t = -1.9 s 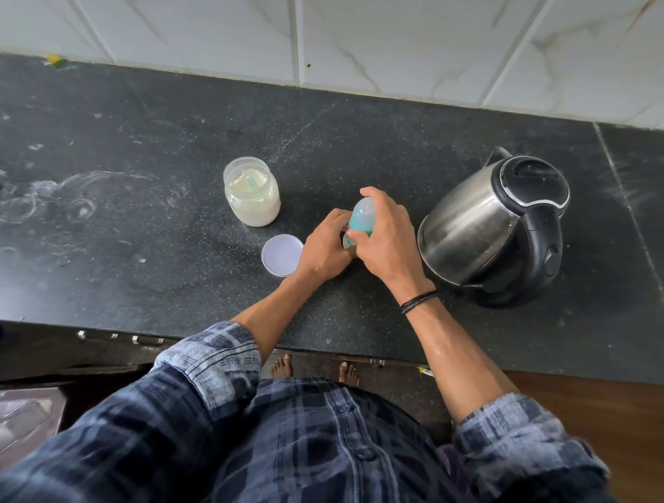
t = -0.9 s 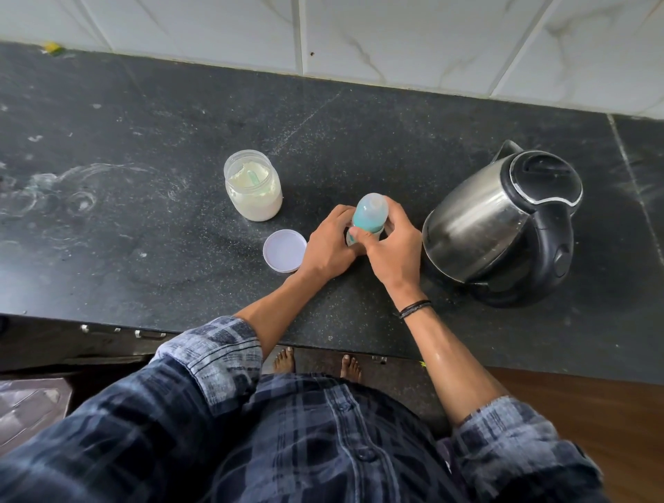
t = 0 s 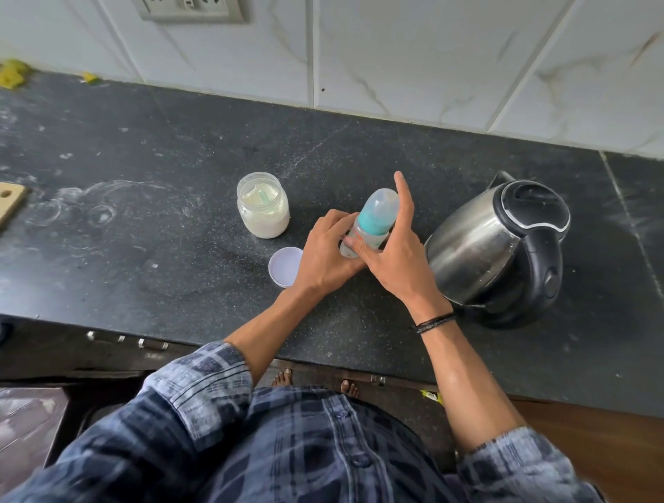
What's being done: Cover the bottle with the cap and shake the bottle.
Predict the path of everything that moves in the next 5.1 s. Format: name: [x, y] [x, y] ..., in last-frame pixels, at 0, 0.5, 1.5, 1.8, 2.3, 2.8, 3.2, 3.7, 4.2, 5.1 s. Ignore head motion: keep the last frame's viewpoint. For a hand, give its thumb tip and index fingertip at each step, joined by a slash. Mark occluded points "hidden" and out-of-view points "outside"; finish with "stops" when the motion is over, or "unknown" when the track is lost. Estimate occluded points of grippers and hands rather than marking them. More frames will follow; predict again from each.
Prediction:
capped baby bottle with teal collar: [370, 224] [385, 222] [388, 187] [386, 184] [387, 178] [417, 173] [418, 173] [391, 178] [389, 181] [430, 162]
left hand: [374, 247]/[365, 221] [359, 258]/[344, 204] [361, 283]/[360, 272] [360, 280]/[358, 256] [357, 276]/[356, 255] stops
right hand: [349, 242]/[400, 176] [363, 224]/[413, 175] [372, 179]/[450, 136] [366, 174]/[437, 135] [373, 169]/[446, 134] [398, 167]/[472, 143] [399, 166]/[478, 137] [376, 169]/[447, 133] [376, 170]/[445, 132] [403, 154]/[489, 130]

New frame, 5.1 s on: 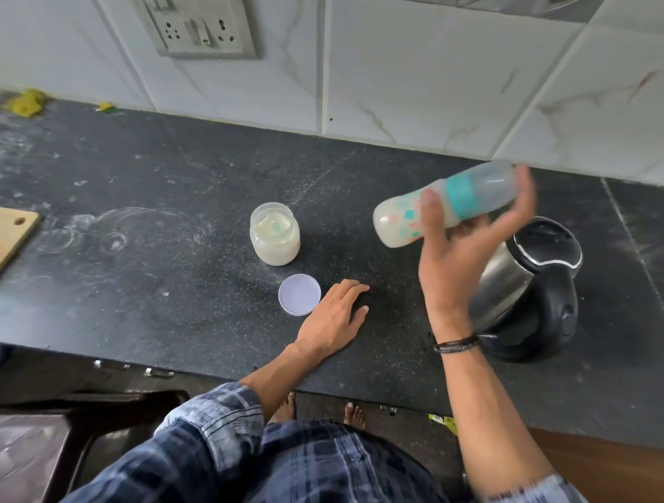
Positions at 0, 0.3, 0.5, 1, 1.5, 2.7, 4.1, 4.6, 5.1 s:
capped baby bottle with teal collar: [445, 203] [449, 207] [429, 217] [423, 217] [414, 218] [363, 270] [397, 227] [435, 223] [444, 216]
right hand: [420, 196]/[502, 174] [420, 200]/[501, 179] [408, 209]/[483, 182] [406, 209]/[479, 183] [398, 212]/[469, 179] [344, 270]/[386, 228] [375, 227]/[457, 185] [401, 220]/[492, 192] [409, 217]/[488, 196]

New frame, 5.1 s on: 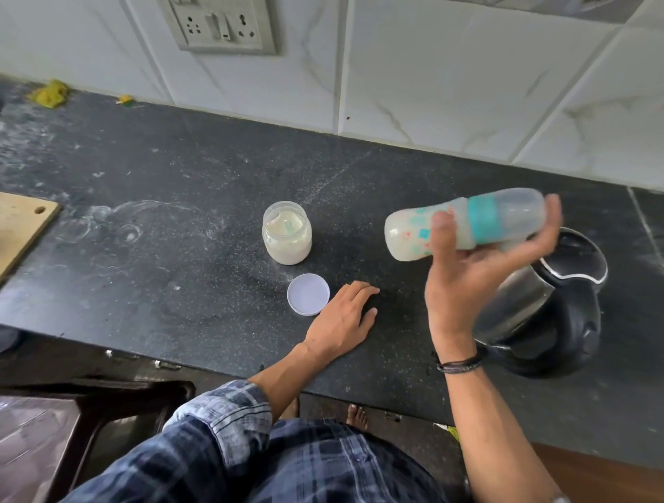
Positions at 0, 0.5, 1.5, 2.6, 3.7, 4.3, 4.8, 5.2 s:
capped baby bottle with teal collar: [464, 224] [473, 218] [442, 221] [417, 235] [426, 225] [415, 230] [449, 219] [424, 230]
right hand: [427, 224]/[511, 205] [437, 220]/[522, 200] [428, 216]/[512, 185] [406, 222]/[482, 188] [410, 216]/[487, 184] [404, 217]/[472, 184] [426, 212]/[503, 188] [411, 219]/[482, 188]

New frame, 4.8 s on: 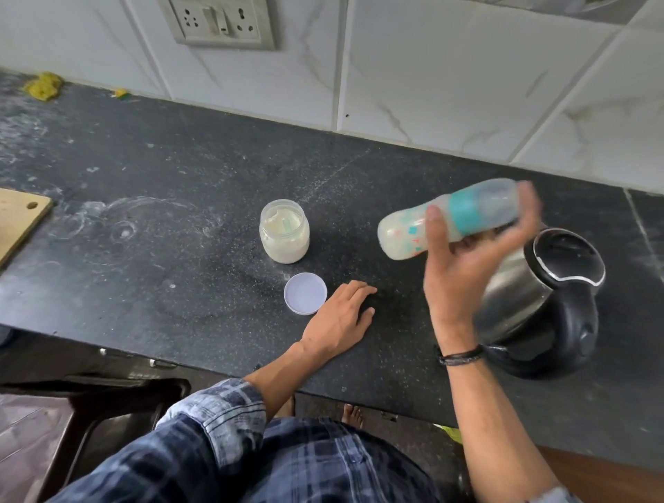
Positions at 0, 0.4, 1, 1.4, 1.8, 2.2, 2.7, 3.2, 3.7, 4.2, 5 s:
capped baby bottle with teal collar: [449, 219] [424, 230] [450, 223] [459, 220] [426, 229] [467, 218] [465, 223] [429, 233] [425, 234] [372, 276] [364, 281]
right hand: [427, 213]/[503, 188] [411, 219]/[483, 189] [432, 214]/[518, 186] [429, 213]/[520, 188] [409, 221]/[489, 184] [436, 211]/[525, 186] [433, 216]/[531, 190] [414, 223]/[496, 187] [408, 224]/[487, 186] [351, 280]/[396, 236] [341, 306]/[384, 242]

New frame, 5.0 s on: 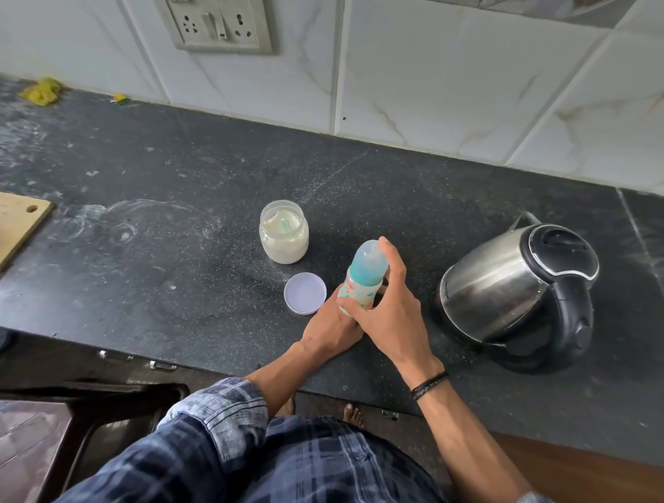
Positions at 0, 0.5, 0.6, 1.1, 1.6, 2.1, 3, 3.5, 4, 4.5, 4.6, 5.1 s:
capped baby bottle with teal collar: [363, 278] [411, 242] [400, 248] [430, 235] [429, 224] [440, 218] [481, 218] [455, 212] [444, 214] [434, 213] [482, 206] [475, 212]
right hand: [341, 304]/[383, 239] [373, 259]/[473, 201] [365, 264]/[464, 195] [407, 241]/[503, 199] [404, 229]/[498, 182] [415, 230]/[516, 182] [434, 227]/[541, 199] [427, 214]/[529, 188] [422, 214]/[520, 184] [416, 214]/[510, 177] [445, 202]/[549, 186] [451, 204]/[550, 191]

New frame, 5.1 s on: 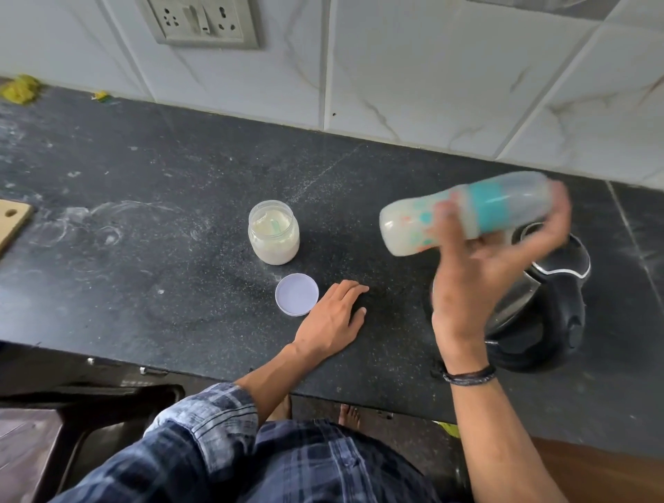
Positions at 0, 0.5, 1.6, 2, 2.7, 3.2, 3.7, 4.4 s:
capped baby bottle with teal collar: [466, 213] [455, 211] [487, 210] [432, 209] [485, 209] [472, 196] [504, 207] [435, 213]
right hand: [441, 205]/[541, 191] [433, 214]/[541, 186] [440, 210]/[551, 192] [414, 220]/[515, 178] [431, 222]/[541, 193] [429, 209]/[538, 169] [458, 208]/[569, 191] [418, 213]/[518, 176]

